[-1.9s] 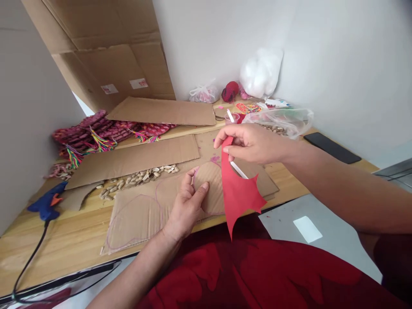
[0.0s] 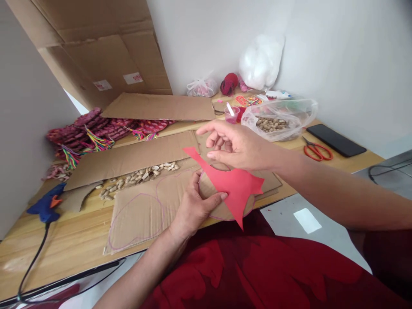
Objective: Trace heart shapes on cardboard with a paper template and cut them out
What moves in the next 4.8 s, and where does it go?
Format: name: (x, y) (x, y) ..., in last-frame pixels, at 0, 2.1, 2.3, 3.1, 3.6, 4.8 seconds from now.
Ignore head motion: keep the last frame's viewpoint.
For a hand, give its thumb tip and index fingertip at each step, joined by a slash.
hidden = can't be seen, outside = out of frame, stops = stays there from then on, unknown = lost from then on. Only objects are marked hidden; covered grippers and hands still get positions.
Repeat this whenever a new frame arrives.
red paper scrap: (236, 185) hidden (299, 101) (299, 97) stops
cardboard heart cutout: (218, 192) hidden (206, 174) (206, 177) (207, 195) (205, 211)

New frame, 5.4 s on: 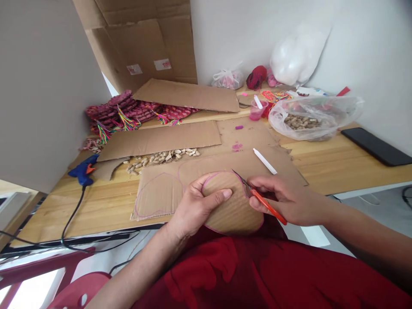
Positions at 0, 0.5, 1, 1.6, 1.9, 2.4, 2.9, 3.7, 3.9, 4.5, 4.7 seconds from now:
cardboard heart cutout: (232, 204) (230, 206) (231, 208) (231, 209) (231, 210) (234, 212) (238, 215) stops
orange-handled scissors: (260, 198) (257, 199) (259, 195) (261, 193) (263, 194) (269, 197) (274, 197) (278, 199) (279, 200) (277, 199) (275, 199)
left hand: (233, 190)/(229, 179) (230, 189)/(226, 177) (232, 191)/(228, 179) (233, 194)/(230, 182) (235, 194)/(230, 183) (239, 198)/(235, 185) (243, 201)/(239, 187) (247, 206)/(242, 190) (247, 206)/(242, 190) (244, 206)/(239, 190) (243, 206)/(238, 190)
right hand: (246, 207)/(262, 204) (243, 207)/(258, 207) (244, 205)/(264, 201) (245, 203)/(266, 198) (247, 202)/(270, 198) (251, 206)/(276, 200) (260, 207)/(286, 198) (263, 217)/(285, 200) (264, 216)/(287, 200) (259, 212)/(287, 196) (258, 211)/(287, 195)

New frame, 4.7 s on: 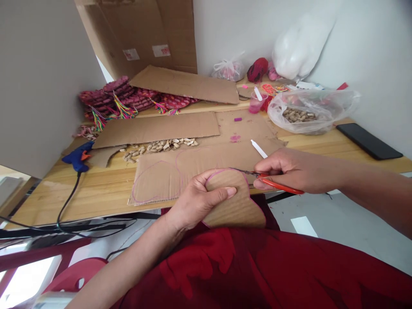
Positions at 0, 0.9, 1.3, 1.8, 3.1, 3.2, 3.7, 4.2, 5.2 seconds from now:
cardboard heart cutout: (233, 201) (229, 185) (228, 187) (224, 185) (227, 185) (226, 185) (218, 182) (219, 192) (219, 193)
orange-handled scissors: (270, 182) (264, 165) (261, 163) (262, 158) (260, 162) (260, 161) (253, 172) (243, 181) (244, 182)
left hand: (239, 189)/(235, 175) (222, 174)/(209, 153) (223, 177)/(210, 159) (219, 175)/(208, 158) (221, 176)/(210, 159) (220, 175)/(210, 157) (210, 160)/(207, 162) (216, 166)/(213, 167) (214, 166)/(212, 167)
right hand: (254, 194)/(282, 180) (249, 176)/(263, 176) (246, 176)/(260, 174) (247, 165)/(259, 171) (246, 171)/(255, 171) (245, 171)/(254, 171) (241, 179)/(249, 182) (226, 186)/(234, 192) (225, 184)/(240, 191)

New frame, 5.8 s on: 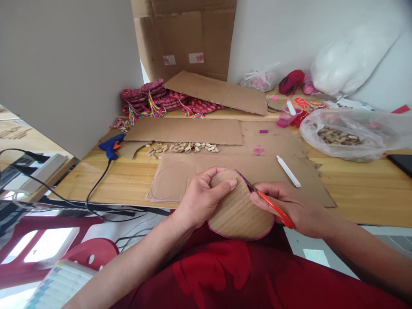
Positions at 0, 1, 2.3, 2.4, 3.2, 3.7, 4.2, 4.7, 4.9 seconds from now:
cardboard heart cutout: (240, 209) (240, 211) (222, 232) (220, 235) (219, 239) (220, 238) (220, 238) (219, 233) (219, 229)
orange-handled scissors: (268, 202) (271, 203) (260, 229) (260, 232) (255, 236) (255, 236) (256, 234) (259, 214) (255, 217)
left hand: (240, 179)/(234, 180) (244, 184)/(241, 182) (229, 207)/(228, 201) (227, 211)/(226, 204) (224, 214)/(223, 206) (226, 214)/(225, 206) (227, 213)/(226, 206) (225, 211)/(223, 201) (223, 205)/(220, 195)
right hand: (248, 200)/(267, 210) (252, 202)/(273, 213) (240, 223)/(270, 226) (240, 225)/(267, 227) (236, 228)/(261, 230) (235, 227)/(265, 230) (237, 225)/(267, 230) (239, 209)/(261, 214) (240, 210)/(254, 217)

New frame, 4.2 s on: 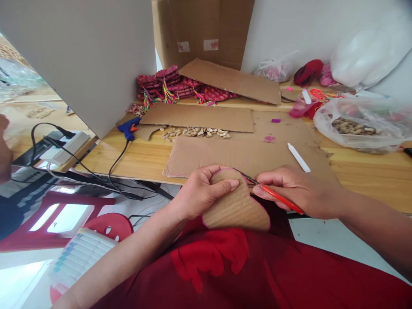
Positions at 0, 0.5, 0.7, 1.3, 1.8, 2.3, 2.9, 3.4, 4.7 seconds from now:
cardboard heart cutout: (234, 203) (234, 200) (234, 196) (235, 180) (237, 169) (239, 165) (236, 170) (236, 175) (248, 153)
orange-handled scissors: (272, 192) (276, 175) (273, 178) (275, 172) (279, 162) (279, 161) (273, 177) (297, 167) (383, 167)
left hand: (242, 182)/(240, 179) (241, 179)/(237, 175) (239, 175)/(234, 170) (231, 159)/(223, 147) (232, 155)/(221, 141) (234, 157)/(222, 142) (228, 148)/(226, 146) (235, 155)/(232, 155) (229, 160)/(227, 159)
right hand: (250, 194)/(278, 201) (254, 179)/(273, 187) (255, 179)/(266, 191) (264, 188)/(250, 177) (255, 171)/(267, 175) (257, 165)/(268, 174) (252, 185)/(263, 188) (283, 166)/(291, 172) (287, 171)/(271, 180)

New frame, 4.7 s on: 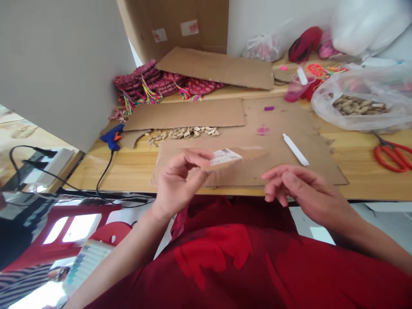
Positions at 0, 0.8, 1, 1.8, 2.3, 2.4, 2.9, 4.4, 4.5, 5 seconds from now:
cardboard heart cutout: (232, 158) (272, 165) (272, 165) (266, 167) (265, 166) stops
right hand: (278, 173)/(264, 182) (281, 166)/(280, 166) (280, 169)/(282, 155) (284, 181)/(283, 159) (282, 180)/(277, 160) (282, 179)/(277, 161) (280, 180)/(279, 163) stops

